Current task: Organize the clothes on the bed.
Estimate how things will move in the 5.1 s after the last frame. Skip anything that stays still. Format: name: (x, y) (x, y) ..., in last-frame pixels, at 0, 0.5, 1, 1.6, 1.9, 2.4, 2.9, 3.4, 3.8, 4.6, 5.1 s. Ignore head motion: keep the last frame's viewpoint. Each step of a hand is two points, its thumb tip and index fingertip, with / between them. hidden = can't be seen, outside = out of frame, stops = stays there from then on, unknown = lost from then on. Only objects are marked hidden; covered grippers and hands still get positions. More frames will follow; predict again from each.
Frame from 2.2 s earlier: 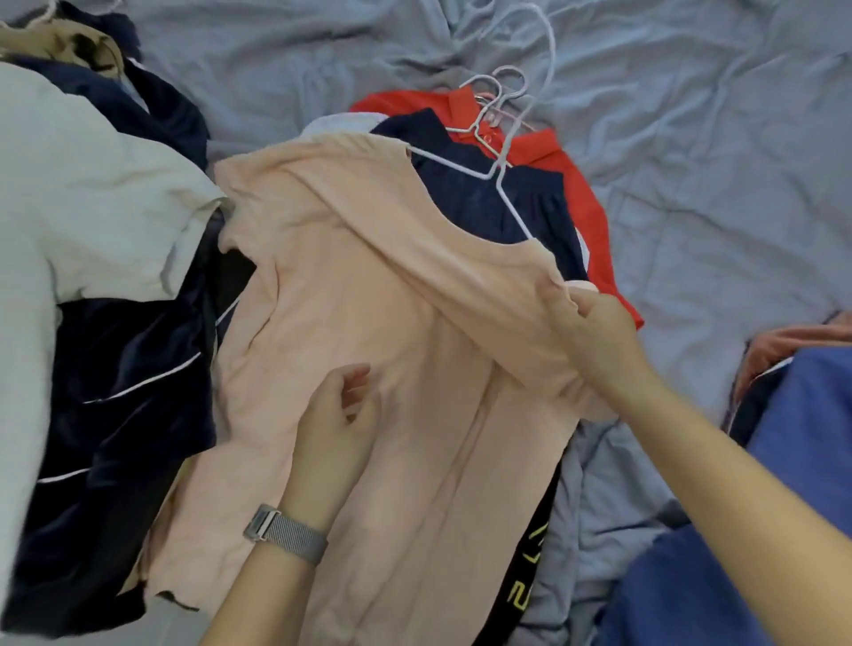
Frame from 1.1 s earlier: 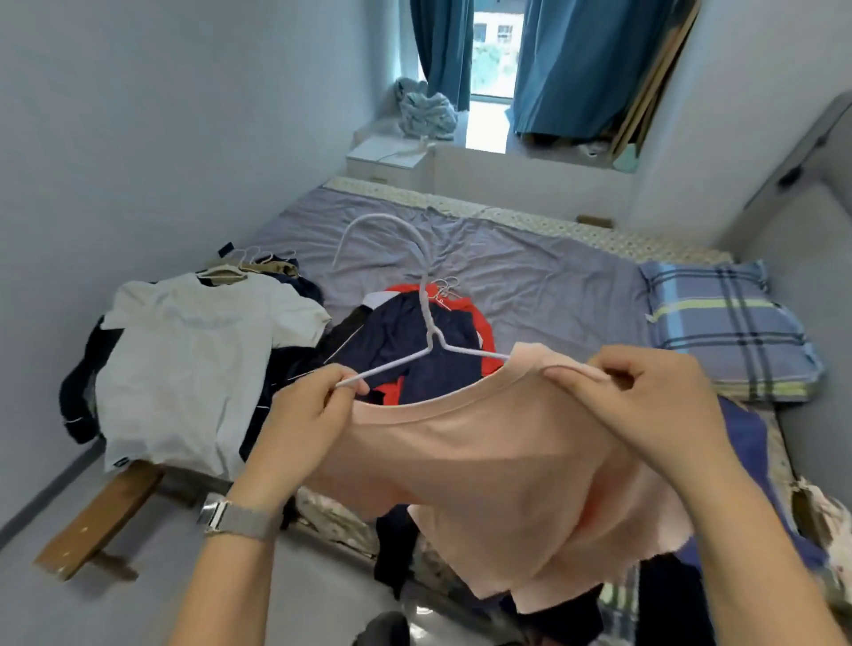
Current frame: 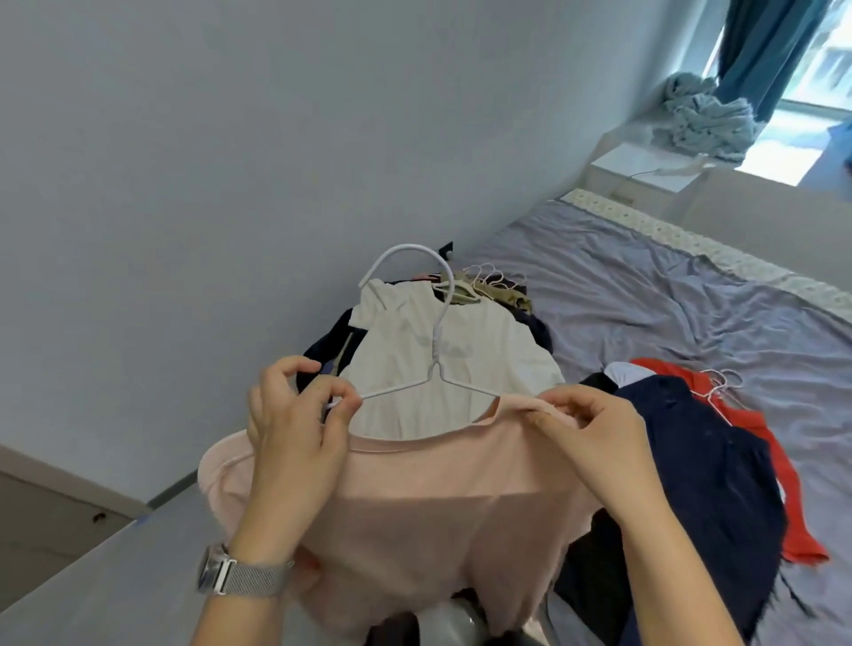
peach T-shirt on hanger: (433, 519) (423, 356) (443, 376) stops
navy pants on hanger: (706, 480) (706, 480) (706, 480) (706, 480) (706, 480) (706, 480) (706, 480) (671, 480) (699, 485) (725, 533) (681, 641)
left hand: (351, 398)/(361, 405) (387, 168)/(389, 176) (432, 248)/(432, 253) (520, 302)/(525, 299) (559, 355)/(563, 351) (631, 460)/(630, 452) (646, 435)/(645, 429) (635, 452)/(635, 447) (661, 400)/(659, 381) (731, 436)/(710, 447) (677, 531)/(647, 540)
right hand: (527, 408)/(530, 406) (517, 215)/(513, 204) (505, 331)/(499, 317) (525, 366)/(517, 360) (603, 391)/(587, 404) (752, 555)/(768, 549) (768, 483)/(812, 476) (738, 446)/(744, 459) (792, 478)/(792, 494) outside outside

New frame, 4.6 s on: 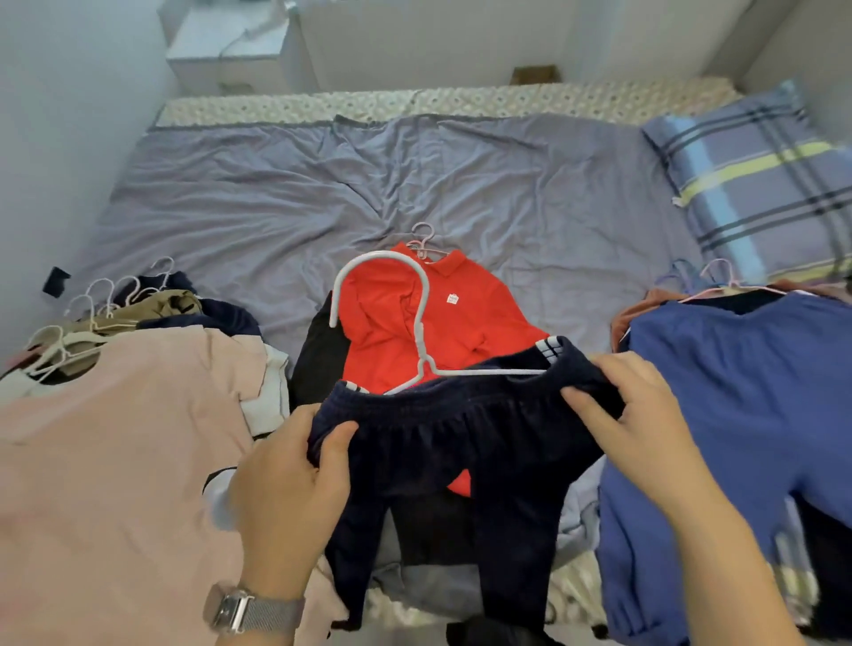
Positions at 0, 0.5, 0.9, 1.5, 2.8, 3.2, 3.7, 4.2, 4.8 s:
navy pants on hanger: (459, 440) outside outside outside (716, 430) (692, 425) (716, 421) stops
red polo shirt on hanger: (433, 320) (433, 320) (433, 320) (433, 320) (433, 320) (433, 320) (433, 320) (433, 320) (458, 385)
left hand: (346, 426)/(345, 445) outside unknown
right hand: (557, 387)/(558, 364) outside unknown

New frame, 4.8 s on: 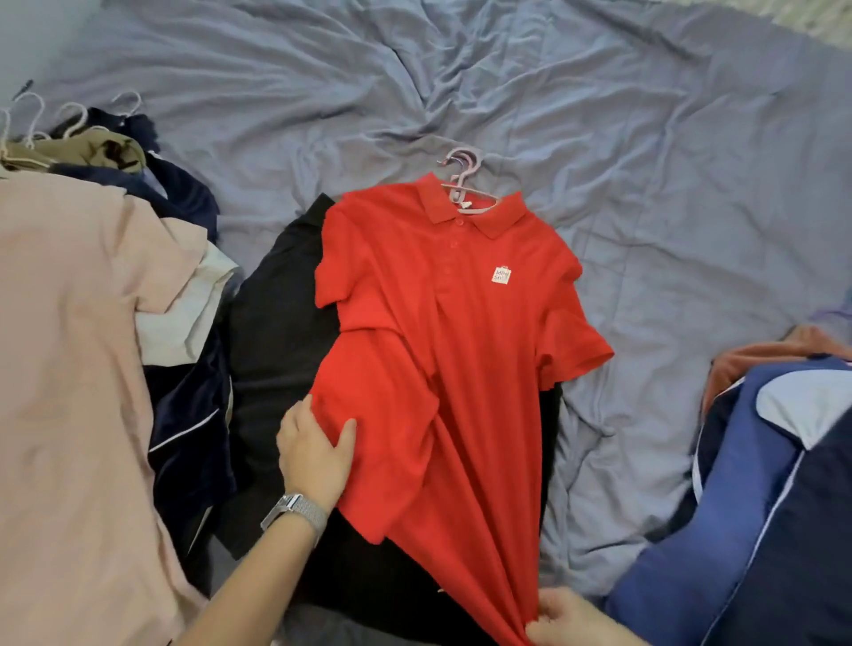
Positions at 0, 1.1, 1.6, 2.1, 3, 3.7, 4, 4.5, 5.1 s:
red polo shirt on hanger: (453, 380) (426, 453) (435, 452) (444, 500) outside hidden hidden outside outside
left hand: (351, 421)/(308, 398) (336, 367)/(320, 345) (378, 295)/(373, 279) (393, 362)/(402, 355) unknown
right hand: (540, 624)/(531, 610) (515, 391)/(539, 356) (534, 328)/(526, 338) (573, 397)/(567, 393) unknown

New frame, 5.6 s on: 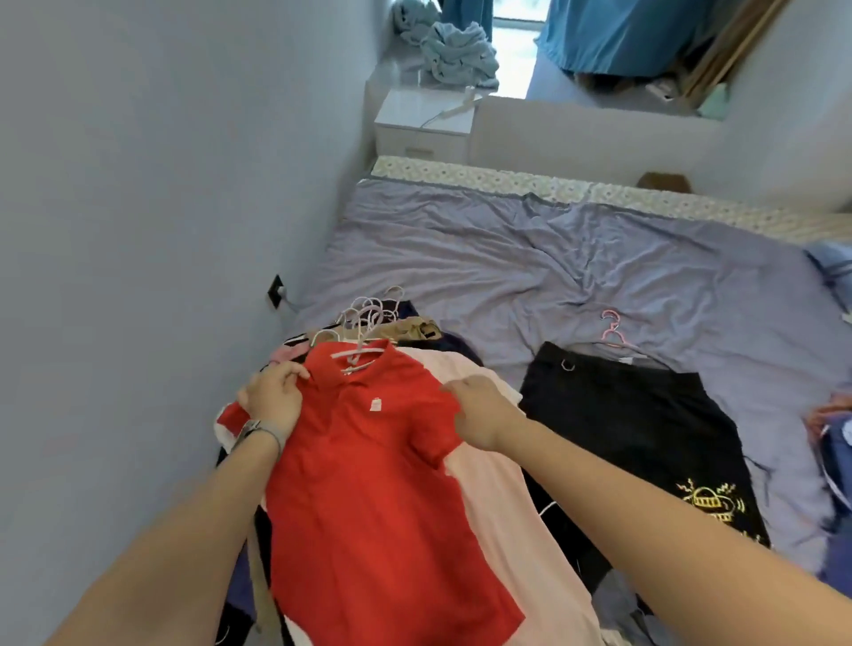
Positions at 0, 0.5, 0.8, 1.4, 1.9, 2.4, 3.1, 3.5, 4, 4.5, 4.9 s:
red polo shirt on hanger: (373, 493) (365, 482) (373, 468) stops
black shorts with yellow print on hanger: (632, 440) (632, 440) (632, 440) (632, 440) (632, 440) (654, 453) (746, 508) (832, 579) outside outside outside
left hand: (288, 381)/(306, 380) (399, 390)/(392, 372) (546, 459)/(547, 445) (690, 469)/(679, 457) (684, 456)/(681, 445) (682, 454)/(683, 441) (741, 393)/(699, 383) (829, 481)/(777, 497) outside outside outside
right hand: (464, 414)/(445, 383) (553, 498)/(541, 485) (643, 493)/(629, 483) (798, 512)/(784, 495) (709, 407)/(720, 406) (685, 359)/(687, 369) outside outside outside outside outside

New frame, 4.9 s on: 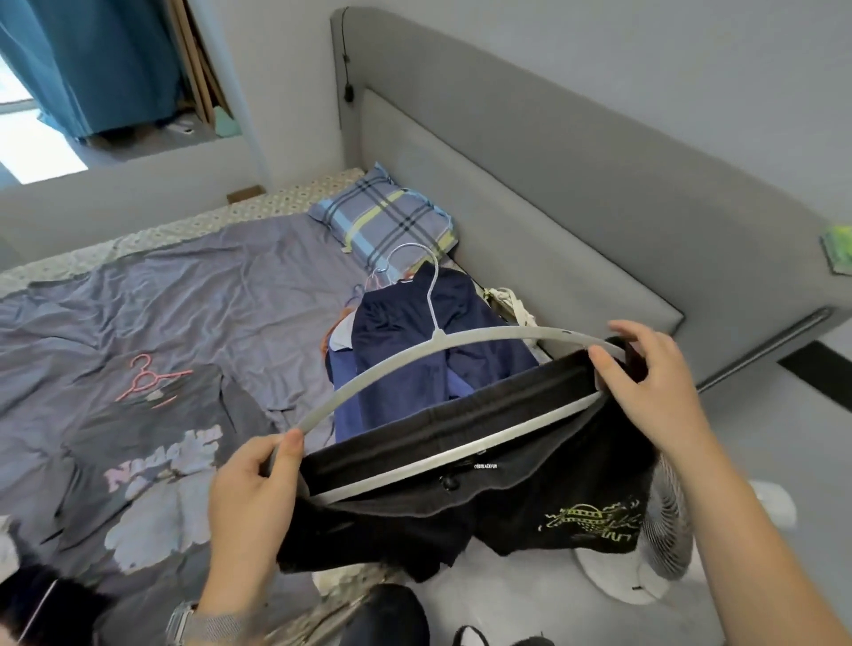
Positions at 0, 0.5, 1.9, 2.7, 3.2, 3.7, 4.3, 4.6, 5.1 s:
black shorts with yellow print on hanger: (466, 486) (422, 439) (441, 356) stops
gray printed T-shirt on pink hanger: (160, 486) (160, 486) (160, 486) (160, 486) (158, 500) (135, 479) (274, 541) outside outside
left hand: (292, 431)/(308, 457) (302, 338)/(310, 364) (237, 420)/(217, 421) (140, 496)/(137, 489) (152, 545)/(148, 531) (86, 471)/(60, 451) (157, 527)/(177, 527) outside unknown
right hand: (592, 349)/(596, 330) (552, 312)/(535, 295) (327, 345)/(320, 336) (204, 389)/(227, 368) (234, 408)/(225, 414) (200, 406)/(246, 407) (351, 404)/(343, 410) (221, 481)/(240, 491) outside

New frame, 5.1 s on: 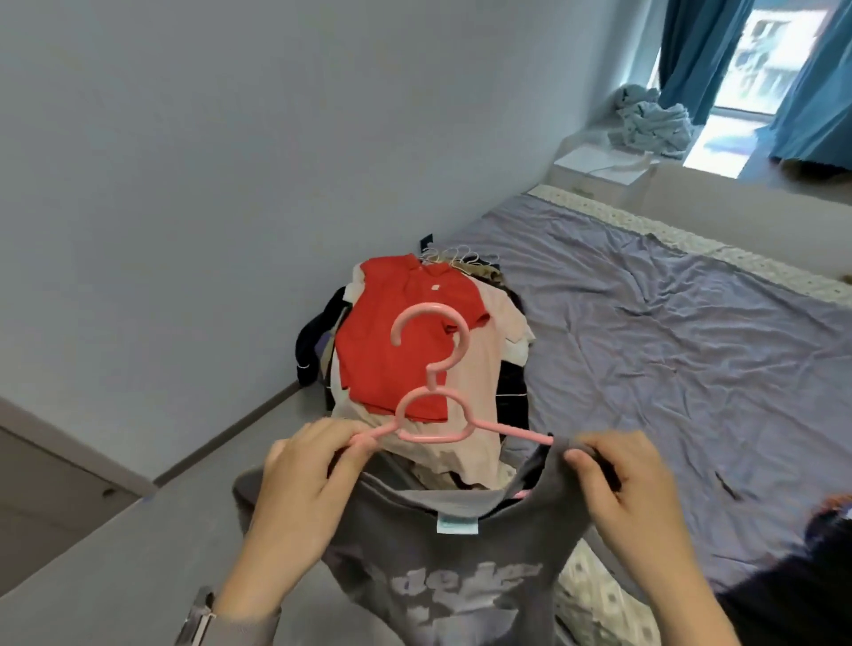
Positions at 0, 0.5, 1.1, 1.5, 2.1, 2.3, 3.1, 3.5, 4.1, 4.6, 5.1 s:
black shorts with yellow print on hanger: (799, 599) (799, 599) (799, 599) (799, 599) (799, 599) (799, 599) (799, 599) (799, 599) (799, 599) (799, 599) outside
gray printed T-shirt on pink hanger: (446, 573) (380, 399) (371, 228) (390, 243) (408, 277) (410, 275) (497, 292) hidden hidden hidden hidden
left hand: (366, 433)/(391, 441) (338, 303)/(348, 311) (346, 146)/(349, 156) (385, 201)/(391, 200) (428, 259)/(443, 253) (447, 280)/(464, 271) (683, 532)/(730, 504) (847, 598)/outside outside outside outside
right hand: (565, 454)/(561, 469) (489, 329)/(478, 326) (458, 167)/(450, 163) (467, 217)/(473, 219) (461, 296)/(471, 299) (486, 328)/(497, 326) outside outside outside outside outside

